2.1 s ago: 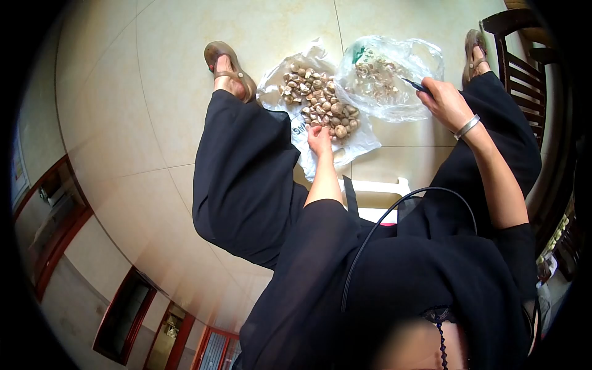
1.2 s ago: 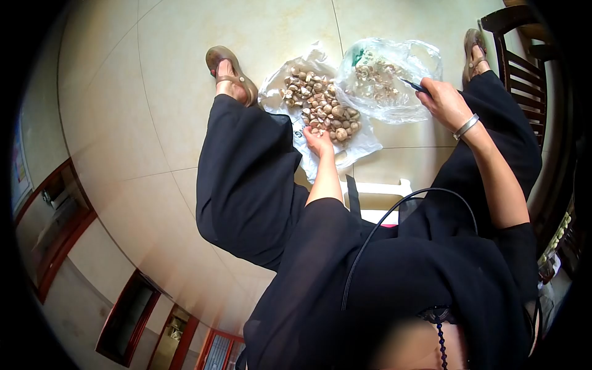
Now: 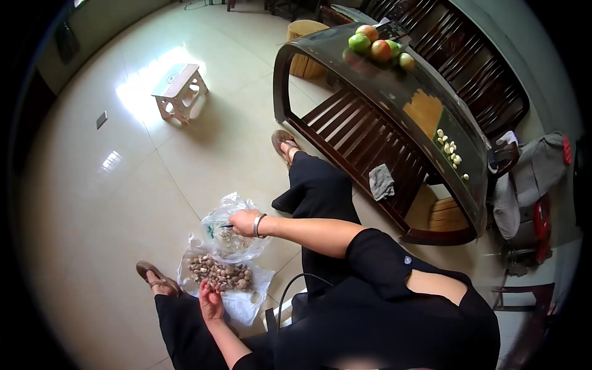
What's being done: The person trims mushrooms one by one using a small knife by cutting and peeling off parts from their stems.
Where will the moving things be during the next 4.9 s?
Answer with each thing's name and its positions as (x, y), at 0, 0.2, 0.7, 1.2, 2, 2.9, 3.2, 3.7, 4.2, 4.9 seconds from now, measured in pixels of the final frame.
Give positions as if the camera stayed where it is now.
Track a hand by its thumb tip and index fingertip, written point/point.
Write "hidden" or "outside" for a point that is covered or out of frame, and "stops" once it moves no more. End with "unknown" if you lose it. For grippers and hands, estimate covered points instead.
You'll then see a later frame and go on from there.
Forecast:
small dark knife: (228, 226) (217, 229) (198, 208) (211, 190) (208, 210) (209, 201) (208, 207) (209, 201) stops
handful of unpeeled garlic cloves: (212, 290) (201, 279) (193, 233) (192, 228) (190, 228) (206, 230) (202, 232) (194, 237) hidden hidden
pale garlic clove: hidden hidden hidden (196, 229) (196, 223) (198, 221) (198, 217) (198, 217) (201, 217) (202, 223)
left hand: (206, 288)/(205, 280) (191, 286)/(191, 273) (179, 222)/(189, 223) (179, 210)/(189, 213) (175, 217)/(187, 206) (186, 217)/(199, 214) (190, 218)/(199, 212) (182, 216)/(194, 214) (198, 218)/(203, 221) (196, 221)/(203, 221)
right hand: (235, 229)/(238, 226) (221, 240)/(223, 234) (195, 222)/(199, 212) (204, 201)/(209, 197) (204, 225)/(199, 212) (205, 216)/(203, 215) (206, 223)/(209, 211) (205, 215)/(205, 209) (206, 219)/(207, 211) (203, 214)/(205, 209)

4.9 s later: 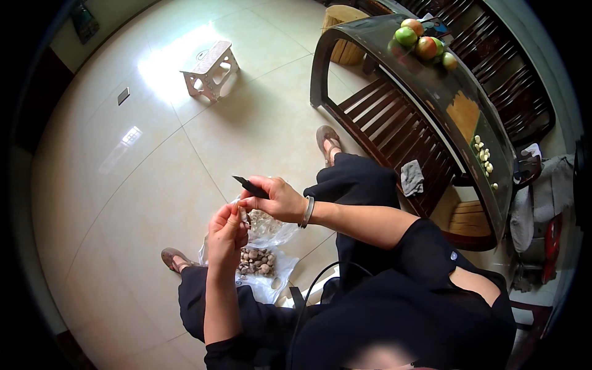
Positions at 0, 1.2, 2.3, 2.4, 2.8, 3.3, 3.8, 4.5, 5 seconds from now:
small dark knife: (252, 188) (254, 206) (251, 211) (250, 212) (251, 220) (245, 212) (243, 206) (241, 198) (240, 190)
pale garlic clove: (242, 212) (241, 210) (239, 226) (238, 229) (242, 234) (238, 220) (237, 219) (230, 212) (233, 202)
left hand: (236, 210)/(243, 209) (237, 218)/(241, 208) (232, 221)/(240, 223) (234, 221)/(241, 224) (238, 231)/(243, 231) (233, 220)/(240, 221) (233, 216)/(240, 218) (224, 211)/(239, 209) (231, 204)/(237, 197)
right hand: (245, 203)/(246, 197) (244, 219)/(255, 209) (244, 224)/(260, 207) (245, 226)/(259, 210) (250, 232)/(263, 213) (244, 224)/(260, 209) (242, 216)/(258, 205) (240, 207)/(254, 203) (238, 198)/(256, 198)

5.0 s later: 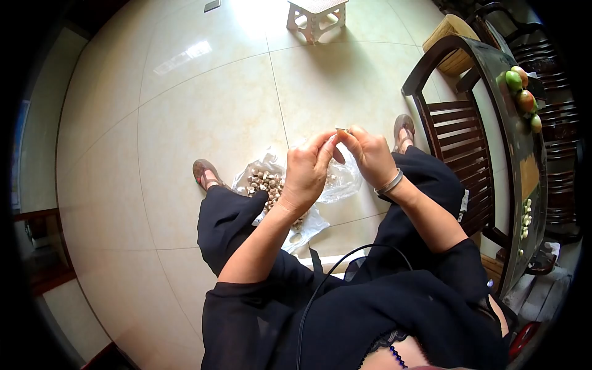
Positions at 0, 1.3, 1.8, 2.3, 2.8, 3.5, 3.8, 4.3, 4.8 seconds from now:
small dark knife: (344, 130) (352, 145) (347, 146) (349, 145) (346, 144) (345, 145) (342, 146) (344, 154) (352, 141)
pale garlic clove: (336, 138) (321, 134) (319, 137) (320, 140) (329, 146) (336, 147) (335, 148) (326, 148) (315, 143)
left hand: (335, 139)/(340, 136) (314, 138)/(328, 124) (312, 141)/(326, 129) (313, 143)/(324, 133) (329, 150)/(327, 143) (331, 151)/(333, 145) (332, 151)/(333, 146) (330, 156)/(330, 138) (325, 151)/(322, 140)
right hand: (341, 137)/(353, 146) (342, 148)/(357, 148) (339, 155)/(351, 152) (339, 151)/(349, 150) (341, 150)/(345, 152) (342, 151)/(346, 157) (343, 152)/(342, 157) (338, 156)/(353, 157) (349, 148)/(355, 155)

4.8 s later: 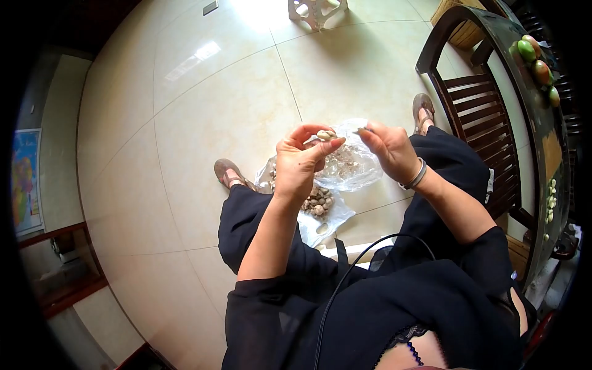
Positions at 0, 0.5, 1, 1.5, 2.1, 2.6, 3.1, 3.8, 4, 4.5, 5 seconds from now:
small dark knife: (364, 129) (362, 132) (350, 133) (370, 129) (377, 136) (354, 140) (349, 148) (351, 146) stops
pale garlic clove: (326, 135) (330, 126) (327, 124) (338, 133) (352, 148) (336, 139) stops
left hand: (337, 142)/(333, 131) (324, 131)/(333, 121) (321, 135)/(323, 120) (329, 142)/(331, 132) (343, 145)/(348, 146) (325, 137)/(332, 130) (321, 133)/(326, 131) stops
right hand: (360, 137)/(369, 143) (354, 147)/(366, 143) (359, 136)/(360, 148) (355, 139)/(356, 135) (361, 136)/(357, 139) (358, 147)/(356, 138) (354, 155)/(355, 142) (355, 154)/(356, 141) (354, 153)/(358, 141) (356, 153)/(358, 141) (363, 150)/(360, 138)

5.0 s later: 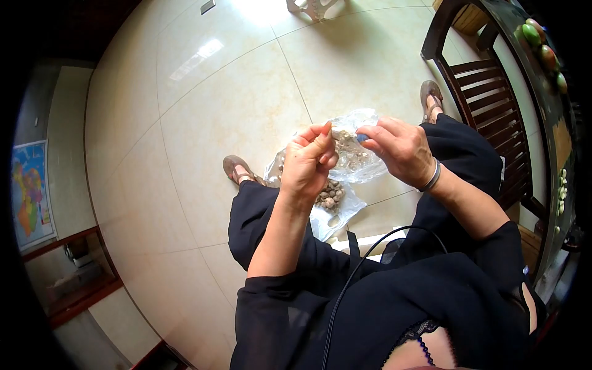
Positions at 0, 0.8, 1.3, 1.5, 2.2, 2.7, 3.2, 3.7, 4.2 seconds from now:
small dark knife: (361, 137) (360, 139) (358, 129) (357, 125) (361, 135) (359, 143) (360, 141) (368, 133) (367, 130)
pale garlic clove: (339, 135) (348, 138) (350, 133) (350, 130) (341, 130) (343, 134) (345, 139) (351, 131) (352, 131)
left hand: (325, 129)/(330, 128) (338, 134)/(342, 133) (336, 128)/(340, 129) (336, 125)/(340, 126) (328, 126)/(336, 121) (330, 126)/(335, 124) (331, 131)/(338, 128) (336, 124)/(352, 119) (340, 131)/(353, 120)
right hand: (369, 142)/(366, 130) (373, 142)/(358, 128) (368, 139)/(356, 121) (370, 136)/(355, 121) (370, 140)/(371, 133) (365, 149)/(367, 136) (367, 146)/(368, 135) (369, 141)/(364, 118) (369, 138)/(363, 116)

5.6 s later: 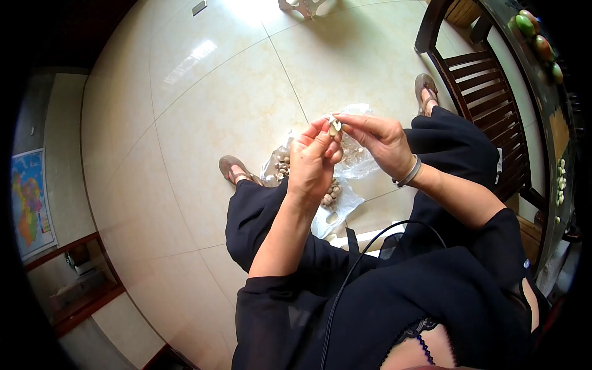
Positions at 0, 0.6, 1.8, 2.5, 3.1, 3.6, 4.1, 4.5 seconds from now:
small dark knife: hidden (346, 114) (357, 137) (355, 137) (350, 141) (344, 136) (356, 120) (359, 121)
pale garlic clove: (334, 126) (333, 129) (331, 133) (334, 137) (331, 141) (327, 144) (335, 135) (339, 132)
left hand: (327, 127)/(333, 118) (326, 131)/(335, 118) (324, 136)/(330, 124) (327, 136)/(328, 134) unknown
right hand: (351, 130)/(341, 117) (359, 119)/(343, 114) (358, 145)/(353, 132) (356, 145)/(353, 133) (352, 146)/(345, 131) (355, 141)/(350, 133) (359, 131)/(350, 137) (359, 129)/(355, 126)

